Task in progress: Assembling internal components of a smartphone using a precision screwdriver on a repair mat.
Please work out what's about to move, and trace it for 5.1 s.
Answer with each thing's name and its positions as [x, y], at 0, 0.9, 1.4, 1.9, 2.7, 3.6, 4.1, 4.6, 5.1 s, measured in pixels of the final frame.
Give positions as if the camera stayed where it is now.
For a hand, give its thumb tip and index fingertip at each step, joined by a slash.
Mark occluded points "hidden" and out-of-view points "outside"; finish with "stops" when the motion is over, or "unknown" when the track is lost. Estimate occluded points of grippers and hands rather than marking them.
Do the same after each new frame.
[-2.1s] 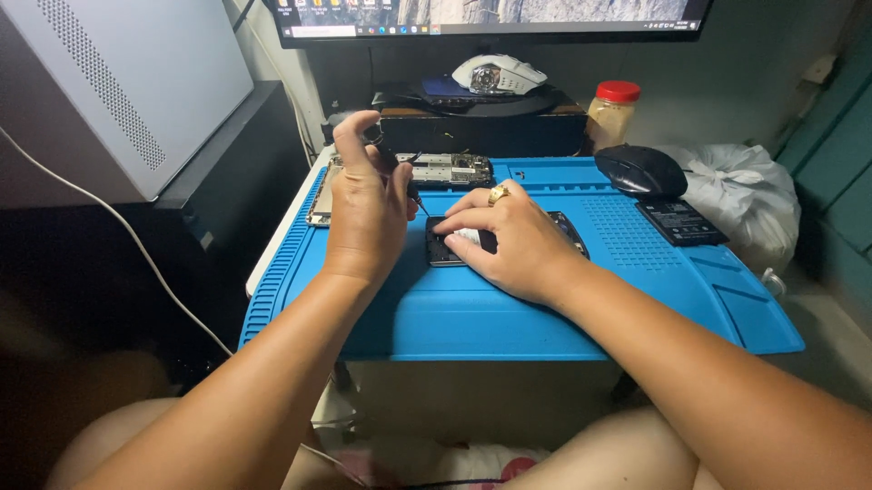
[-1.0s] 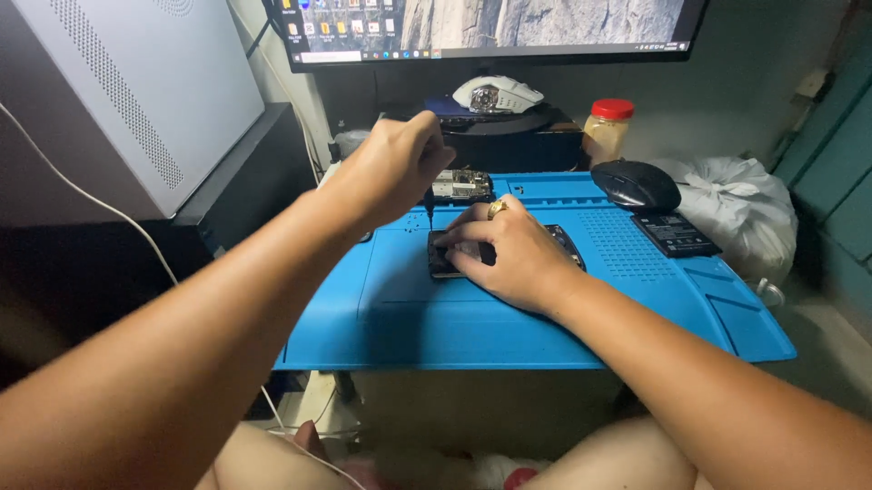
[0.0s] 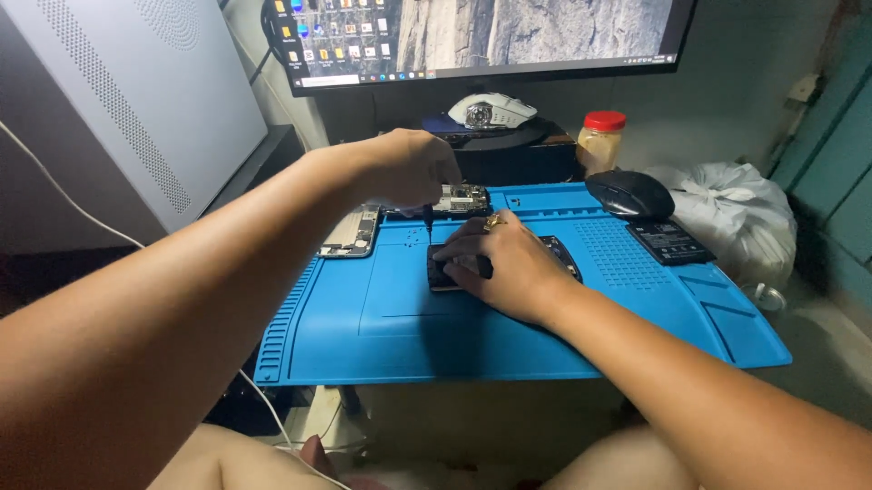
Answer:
black precision screwdriver: [428, 210] [371, 201] [373, 220] [378, 220] [401, 246] [406, 249] [407, 250] [402, 238] [403, 240]
left hand: [448, 178]/[444, 178] [369, 191]/[370, 175] [361, 207]/[363, 191] [370, 205]/[367, 188] [387, 230]/[382, 214] [390, 232]/[386, 216] [392, 234]/[390, 214] [391, 221]/[390, 197] [395, 200]/[403, 171]
right hand: [451, 266]/[446, 262] [450, 268]/[445, 265] [451, 260]/[445, 257] [465, 250]/[457, 240] [463, 257]/[466, 255] [463, 264]/[465, 261] [462, 264]/[463, 261] [454, 268]/[456, 255] [448, 270]/[448, 265]

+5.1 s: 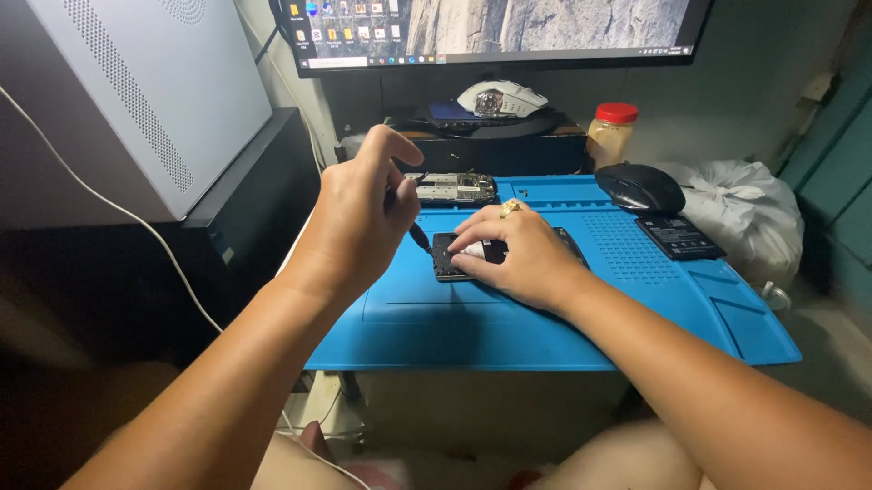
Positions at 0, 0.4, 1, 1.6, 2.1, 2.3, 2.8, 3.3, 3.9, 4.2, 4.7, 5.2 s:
black precision screwdriver: [411, 226] [418, 232] [428, 240] [427, 240] [431, 245] [430, 238] [433, 240] [437, 246] [420, 238] [380, 240] stops
left hand: [404, 183]/[413, 154] [415, 188]/[429, 159] [429, 188]/[448, 163] [427, 194]/[447, 163] [433, 196]/[452, 172] [433, 190]/[448, 185] [435, 190]/[449, 186] [437, 195]/[454, 185] [406, 193]/[427, 177] [360, 212]/[371, 202] [374, 217]/[384, 209] [371, 217]/[383, 207]
right hand: [455, 259]/[455, 253] [452, 259]/[453, 254] [456, 259]/[451, 254] [455, 259]/[451, 254] [455, 258]/[450, 253] [457, 260]/[451, 255] [457, 260]/[451, 254] [455, 257]/[451, 252] [451, 260]/[449, 252] [470, 240]/[460, 236] [536, 276]/[536, 225] [537, 268]/[534, 223]

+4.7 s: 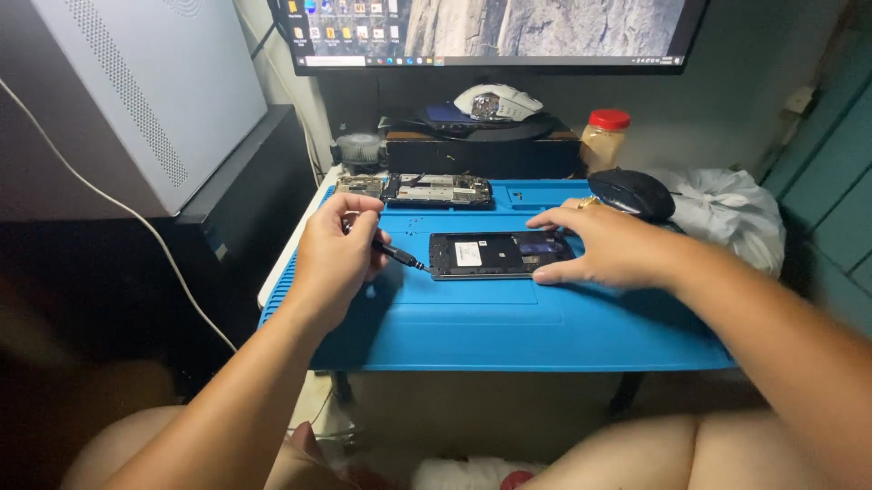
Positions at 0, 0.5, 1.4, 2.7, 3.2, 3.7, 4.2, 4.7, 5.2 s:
black precision screwdriver: [386, 249] [382, 245] [385, 244] [368, 226] [374, 223] [399, 233] [395, 235] [398, 234] [402, 236]
black smartphone with white label: [503, 255] [506, 241] [525, 190] [507, 269] stops
left hand: [373, 216]/[383, 208] [370, 216]/[382, 207] [372, 212]/[383, 204] [344, 225]/[337, 201] [356, 221]/[347, 199] [393, 224]/[385, 202] [385, 230]/[378, 206] [388, 227]/[380, 204] [397, 229]/[390, 205]
right hand: [534, 276]/[534, 227] [536, 268]/[532, 225] [529, 179]/[521, 167] [485, 236]/[476, 239] [469, 240]/[461, 230] [460, 253]/[457, 243] [475, 238]/[463, 235] [464, 247]/[459, 240] [464, 249]/[462, 247]

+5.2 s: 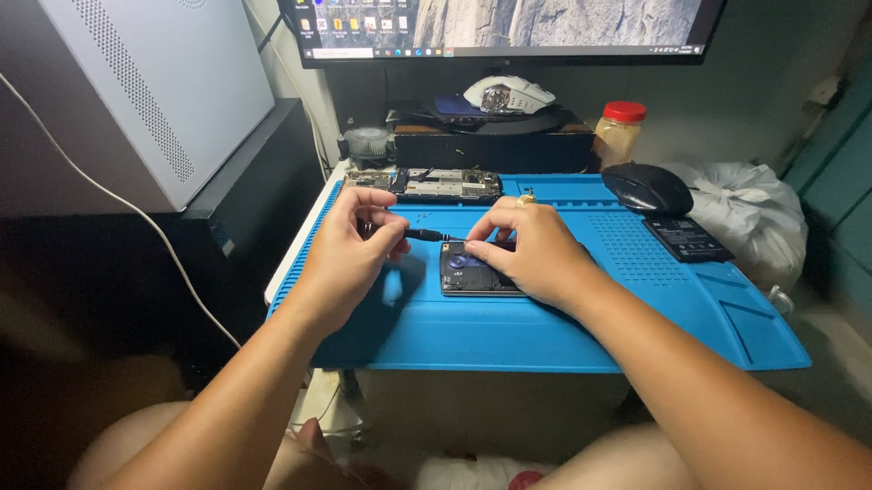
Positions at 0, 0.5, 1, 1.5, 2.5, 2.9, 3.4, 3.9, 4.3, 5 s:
black precision screwdriver: [410, 233] [412, 233] [411, 235] [411, 233] [419, 202] [431, 210] [441, 209] stops
left hand: [405, 226]/[397, 201] [406, 227]/[398, 202] [406, 226]/[398, 202] [405, 227]/[399, 202] [406, 178]/[418, 145] [426, 183]/[443, 153] [444, 172]/[461, 165] [446, 167]/[469, 163] [444, 167]/[467, 156] [440, 175]/[467, 163]

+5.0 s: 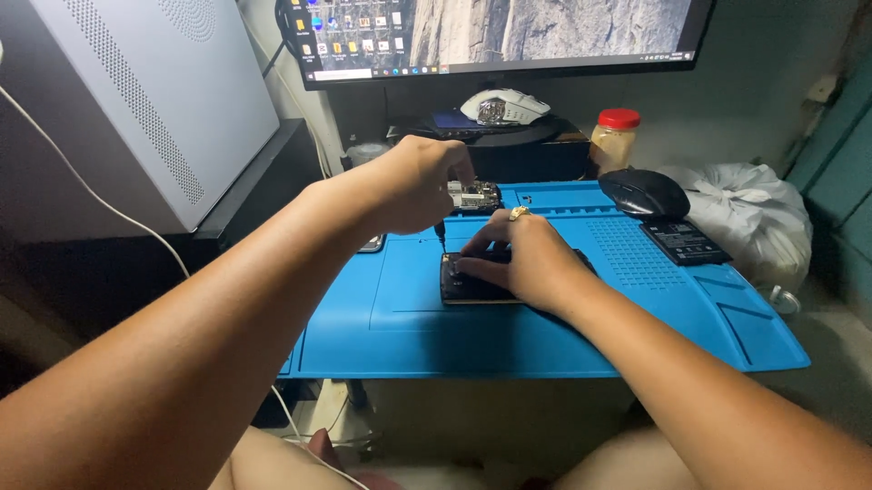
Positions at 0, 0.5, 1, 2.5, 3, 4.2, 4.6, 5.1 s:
black precision screwdriver: [439, 225] [373, 217] [371, 237] [417, 246] stops
left hand: [433, 190]/[459, 177] [365, 208]/[368, 187] [354, 231]/[354, 213] [406, 236]/[400, 215] stops

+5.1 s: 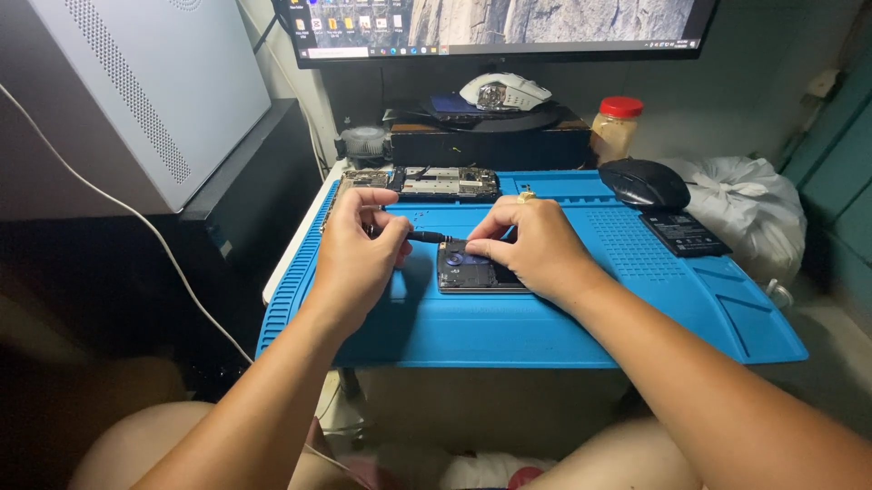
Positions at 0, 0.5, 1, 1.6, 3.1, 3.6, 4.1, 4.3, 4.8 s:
black precision screwdriver: [414, 234] [414, 235] [412, 232] [412, 232] [390, 235] [423, 248] [439, 255] [443, 259] [439, 248]
left hand: [404, 224]/[396, 198] [406, 224]/[397, 199] [402, 221]/[392, 197] [401, 220]/[390, 197] [371, 206]/[371, 170] [408, 208]/[424, 172] [429, 206]/[466, 179] [434, 208]/[464, 194] [434, 196]/[470, 200]

